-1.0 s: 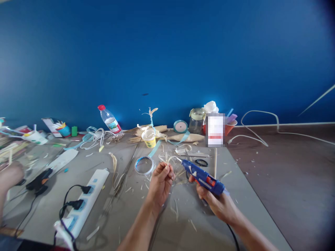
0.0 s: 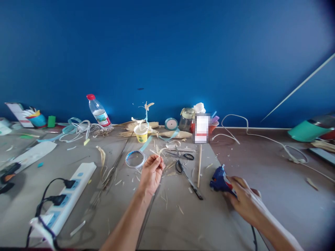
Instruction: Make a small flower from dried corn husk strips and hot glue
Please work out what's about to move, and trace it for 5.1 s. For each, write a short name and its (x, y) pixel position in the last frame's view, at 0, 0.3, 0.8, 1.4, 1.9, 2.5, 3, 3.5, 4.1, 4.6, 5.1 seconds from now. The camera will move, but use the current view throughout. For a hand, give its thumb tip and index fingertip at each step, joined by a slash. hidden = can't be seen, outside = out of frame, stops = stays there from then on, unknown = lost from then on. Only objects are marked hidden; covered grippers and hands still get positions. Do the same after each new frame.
corn husk flower: (158, 153) (158, 152) (158, 153) (161, 154) (164, 157) (165, 156) (166, 157) (162, 155) (165, 157) stops
short corn husk strip: hidden hidden hidden (171, 165) (169, 157) (169, 156) (169, 155) hidden hidden hidden hidden
left hand: (162, 158)/(159, 159) (162, 158)/(159, 159) (162, 159)/(159, 159) (163, 159)/(160, 159) (167, 161)/(165, 162) (169, 161)/(166, 163) (168, 161)/(166, 164) (164, 159)/(162, 162) (166, 162)/(163, 164) stops
right hand: (228, 188)/(224, 178) (189, 171)/(182, 170) (172, 173)/(172, 176) (176, 164)/(176, 163) (168, 160)/(169, 161) (170, 159)/(168, 161) (170, 159)/(168, 161) (170, 163)/(168, 164) (169, 163)/(165, 166) stops

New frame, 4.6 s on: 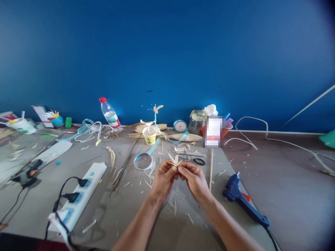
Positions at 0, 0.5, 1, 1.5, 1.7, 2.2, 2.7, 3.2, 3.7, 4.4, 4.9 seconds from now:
thin wooden stick: (211, 170) (211, 170) (211, 170) (211, 170) (211, 170) (211, 170) (211, 170) (211, 170) (213, 179) (223, 175) (195, 183)
right hand: (178, 168)/(177, 170) (176, 167)/(176, 169) (182, 164)/(182, 168) (184, 163)/(185, 169) (183, 163)/(185, 167) (198, 154)/(199, 161) (205, 158)/(203, 160) (216, 161)/(215, 165) (205, 153)/(201, 154) (218, 159)/(213, 155) (182, 165)/(176, 162)

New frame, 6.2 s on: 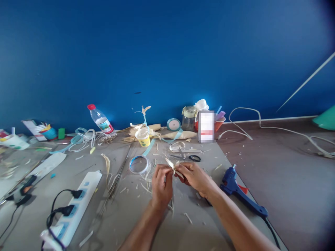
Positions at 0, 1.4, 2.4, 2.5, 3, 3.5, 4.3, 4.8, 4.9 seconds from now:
corn husk flower: (171, 166) (172, 168) (172, 170) (172, 170) (174, 174) (174, 173) (166, 168) (164, 161) (164, 160)
thin wooden stick: (192, 185) (200, 185) (194, 185) (193, 184) (195, 187) (196, 188) (206, 183) (201, 179) (200, 177)
left hand: (170, 171)/(173, 173) (167, 173)/(171, 174) (169, 173)/(173, 174) (169, 174)/(173, 174) (170, 179)/(175, 177) (169, 178)/(176, 177) (164, 173)/(167, 174) (165, 166)/(167, 167) (165, 165)/(166, 167)
right hand: (175, 164)/(182, 179) (185, 161)/(191, 177) (175, 165)/(183, 183) (175, 166)/(184, 184) (176, 169)/(190, 189) (180, 167)/(192, 189) (194, 154)/(196, 171) (185, 159)/(188, 160) (186, 160)/(188, 156)

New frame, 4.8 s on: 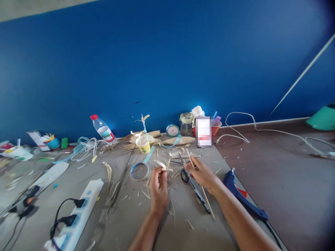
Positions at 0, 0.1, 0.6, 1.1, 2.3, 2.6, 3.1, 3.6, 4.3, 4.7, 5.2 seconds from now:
corn husk flower: (164, 167) (164, 166) (168, 169) (168, 170) (170, 171) (173, 174) (174, 176) (169, 173) (166, 170) (160, 168) (152, 165)
thin wooden stick: (200, 183) (199, 182) (184, 185) (193, 179) (193, 182) stops
left hand: (165, 172)/(167, 172) (165, 170)/(166, 172) (169, 171)/(170, 177) (170, 173)/(171, 176) (170, 175)/(171, 180) (174, 177)/(175, 183) (176, 178)/(179, 182) (170, 173)/(172, 173) (169, 171)/(170, 171) (163, 170)/(163, 171) (157, 168)/(157, 167)
right hand: (185, 164)/(187, 165) (185, 165)/(188, 161) (182, 165)/(179, 163) (188, 162)/(182, 158) (177, 170)/(175, 174) (178, 169)/(179, 176) (178, 169)/(180, 175) (182, 164)/(181, 173) (183, 163)/(182, 167) (192, 158)/(190, 156) (183, 166)/(178, 164)

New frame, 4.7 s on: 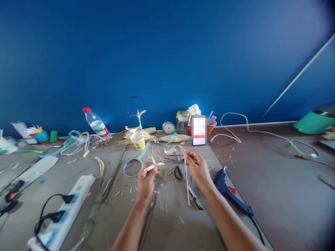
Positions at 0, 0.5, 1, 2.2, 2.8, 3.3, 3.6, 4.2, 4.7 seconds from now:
corn husk flower: (154, 165) (146, 162) (145, 162) (151, 161) (155, 164) (159, 167) (164, 169) stops
curved corn husk strip: (176, 147) (176, 147) (176, 147) (176, 143) (164, 165) (164, 164) (169, 168) (170, 166) (174, 169)
left hand: (156, 167)/(156, 168) (151, 165)/(151, 164) (149, 164)/(148, 164) (153, 165)/(156, 165) (161, 169)/(161, 168) (165, 169)/(166, 175) (170, 172)/(170, 178) (172, 174)/(169, 176) (171, 178)/(169, 182)
right hand: (186, 155)/(185, 154) (177, 163)/(172, 162) (177, 160)/(175, 156) (177, 144)/(177, 146) (164, 171)/(167, 177) (168, 170)/(166, 167) (170, 169)/(169, 172) (171, 164)/(171, 167) (176, 162)/(177, 169)

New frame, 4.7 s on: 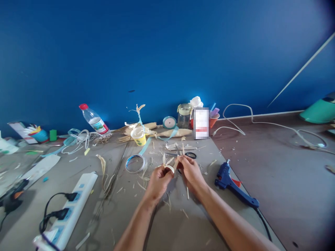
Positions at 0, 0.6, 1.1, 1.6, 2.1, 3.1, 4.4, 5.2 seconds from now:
corn husk flower: (168, 165) (163, 162) (158, 160) (152, 159) (151, 157) (151, 159) (165, 167) (164, 168)
thin wooden stick: (186, 172) (186, 172) (186, 172) (185, 168) (196, 160) (180, 150) stops
black-handled scissors: (186, 155) (186, 155) (186, 155) (186, 155) (178, 163) (182, 153) (183, 161) (183, 160)
curved corn husk strip: (176, 164) (174, 162) (170, 161) (164, 159) (160, 160) hidden (179, 159) (178, 165)
left hand: (173, 173)/(172, 177) (169, 167)/(168, 172) (167, 164)/(165, 168) (160, 161)/(158, 164) (159, 160)/(157, 163) (159, 162)/(156, 165) (172, 170)/(172, 166) (167, 166)/(173, 171)
right hand: (179, 157)/(179, 164) (197, 144)/(196, 149) (189, 161)/(189, 160) (190, 162)/(187, 153) (187, 162)/(184, 155) (184, 152)/(183, 143) (178, 160)/(181, 153) (180, 165)/(182, 156)

